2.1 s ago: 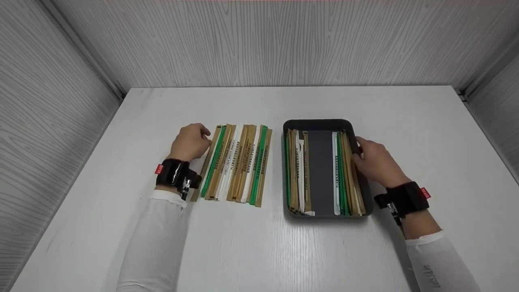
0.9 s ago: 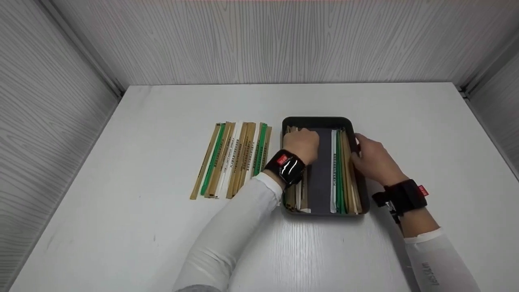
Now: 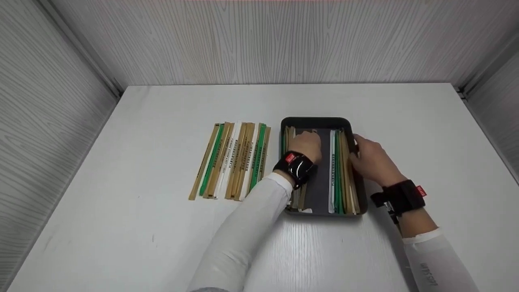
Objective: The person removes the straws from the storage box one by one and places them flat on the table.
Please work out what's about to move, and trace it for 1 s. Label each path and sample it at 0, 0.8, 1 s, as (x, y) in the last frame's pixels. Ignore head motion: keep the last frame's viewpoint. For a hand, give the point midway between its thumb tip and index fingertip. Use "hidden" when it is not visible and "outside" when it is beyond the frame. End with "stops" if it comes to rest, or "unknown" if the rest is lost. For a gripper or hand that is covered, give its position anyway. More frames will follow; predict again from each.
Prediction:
brown paper-wrapped straw: (307, 171) (307, 156) (301, 147)
left hand: (311, 151) (306, 144) (301, 135)

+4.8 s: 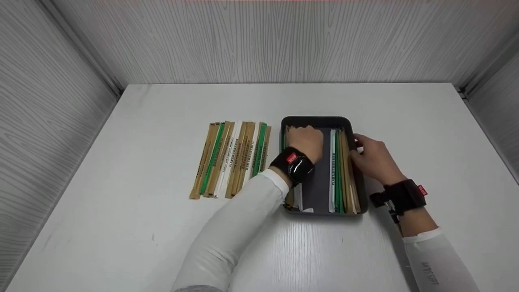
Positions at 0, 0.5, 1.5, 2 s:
white paper-wrapped straw with bent end: (299, 186) (307, 175) (312, 165) (296, 141)
left hand: (310, 149) (313, 153) (322, 149) (299, 112)

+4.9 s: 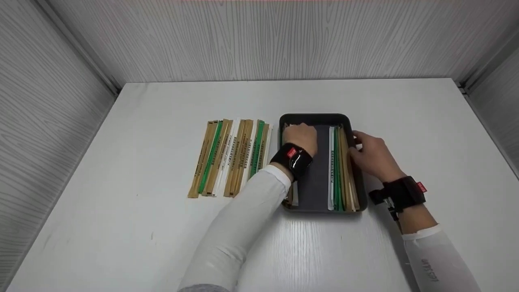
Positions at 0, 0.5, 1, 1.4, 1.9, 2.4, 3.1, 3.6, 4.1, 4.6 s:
brown paper-wrapped straw: (290, 187) (293, 168) (298, 156) (287, 132) (248, 139) (256, 158) (259, 161) (262, 154) stops
left hand: (303, 142) (304, 142) (304, 140) (287, 121) (246, 127) (255, 143) (261, 143) (263, 135) (306, 136) (308, 145)

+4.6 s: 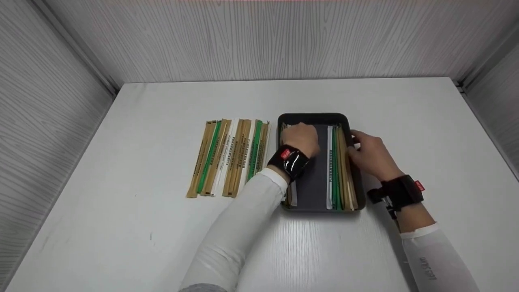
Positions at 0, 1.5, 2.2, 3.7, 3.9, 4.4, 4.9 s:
white paper-wrapped straw: (294, 189) (297, 170) (302, 138) (194, 157) (193, 157) (195, 157) hidden
left hand: (307, 145) (306, 142) (304, 122) (189, 142) (190, 143) (192, 140) (231, 111)

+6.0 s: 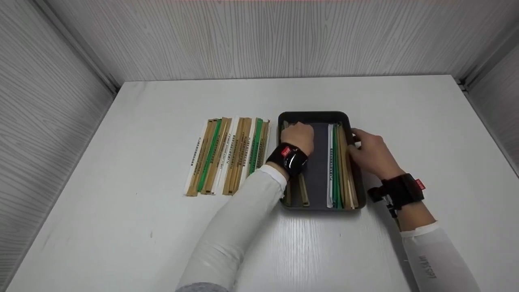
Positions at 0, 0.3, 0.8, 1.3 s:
brown paper-wrapped straw: (300, 166) (296, 165) (306, 154) (285, 120)
left hand: (302, 140) (305, 141) (315, 140) (286, 110)

